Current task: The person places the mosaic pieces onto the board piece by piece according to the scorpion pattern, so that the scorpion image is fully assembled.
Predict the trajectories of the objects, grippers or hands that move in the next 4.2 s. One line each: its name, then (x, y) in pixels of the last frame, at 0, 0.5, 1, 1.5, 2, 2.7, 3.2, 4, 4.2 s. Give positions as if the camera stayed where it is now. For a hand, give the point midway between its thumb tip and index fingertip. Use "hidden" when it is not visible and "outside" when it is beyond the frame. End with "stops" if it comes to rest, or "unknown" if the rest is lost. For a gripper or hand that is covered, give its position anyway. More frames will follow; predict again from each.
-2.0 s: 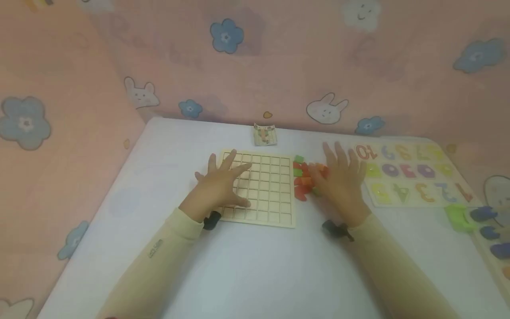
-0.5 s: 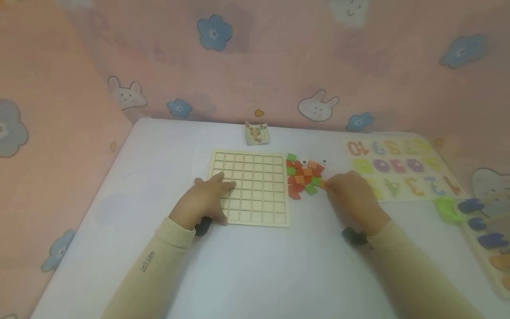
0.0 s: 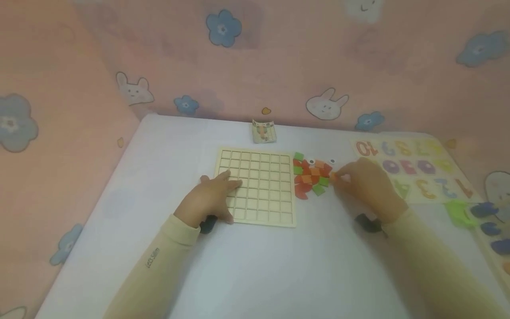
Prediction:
orange square tile: (333, 177) (263, 161) (252, 163) stops
orange square tile: hidden hidden hidden hidden hidden (317, 165) (308, 161) (254, 172) (253, 172)
right hand: (340, 178) (271, 165) (262, 167) (262, 167) (316, 155) (324, 167) (314, 164) (265, 176) (262, 177)

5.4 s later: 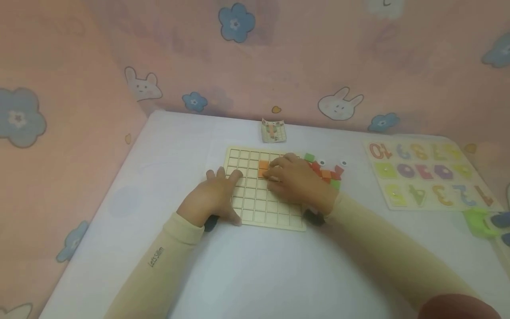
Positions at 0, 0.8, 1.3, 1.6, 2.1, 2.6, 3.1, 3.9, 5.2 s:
white eye tile: (322, 163) (319, 160) (320, 162) (321, 161) (320, 154) (261, 151) stops
white eye tile: (344, 163) (344, 163) (344, 163) (344, 163) (344, 163) (344, 163) (344, 163) hidden (333, 156)
right hand: (273, 179) (322, 165) (328, 164) (329, 166) (325, 156) (269, 154) (265, 154) (320, 149) (337, 162)

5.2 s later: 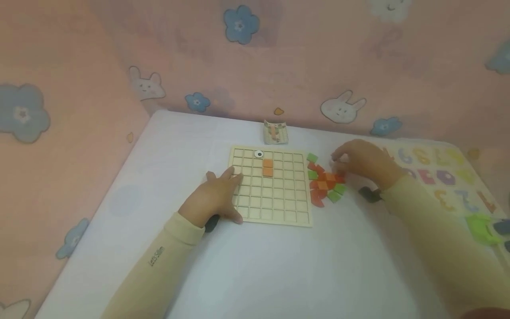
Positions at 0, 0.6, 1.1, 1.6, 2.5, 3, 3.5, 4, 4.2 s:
white eye tile: (335, 159) (280, 154) (277, 156) (278, 156) (278, 156) (278, 156) (278, 156) (278, 156) hidden
red quarter-circle tile: (312, 166) (312, 166) (312, 166) (312, 166) (312, 166) (312, 165) (312, 162) (287, 148) hidden
right hand: (338, 165) (292, 158) (286, 160) (295, 150) (322, 169) (322, 171) (322, 167) (293, 155) unknown

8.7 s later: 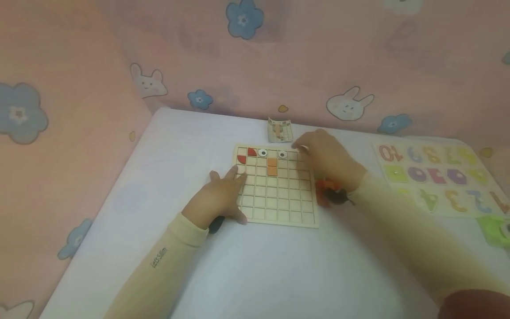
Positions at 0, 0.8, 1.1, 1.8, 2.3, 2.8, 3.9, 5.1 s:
red quarter-circle tile: (349, 176) (350, 179) (350, 178) (326, 153) (293, 155) stops
orange square tile: hidden (339, 177) (339, 177) (339, 177) hidden hidden (339, 177) (272, 181)
right hand: (302, 151) (357, 177) (356, 176) (333, 159) (299, 159) (314, 154) (346, 179) (281, 186)

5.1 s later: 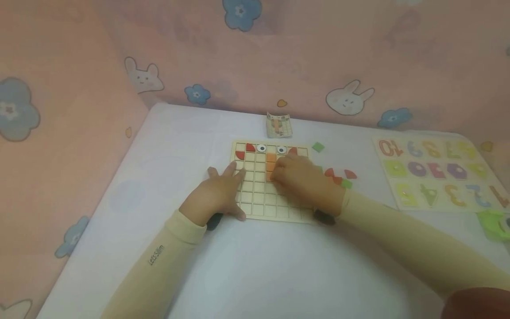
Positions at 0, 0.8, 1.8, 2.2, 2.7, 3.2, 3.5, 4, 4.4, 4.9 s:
red quarter-circle tile: (350, 175) hidden (354, 176) (341, 166) (306, 159) stops
right hand: (280, 182) (346, 173) (359, 182) (342, 170) (313, 163) (310, 166) (309, 164) (309, 165) (319, 158) (338, 188)

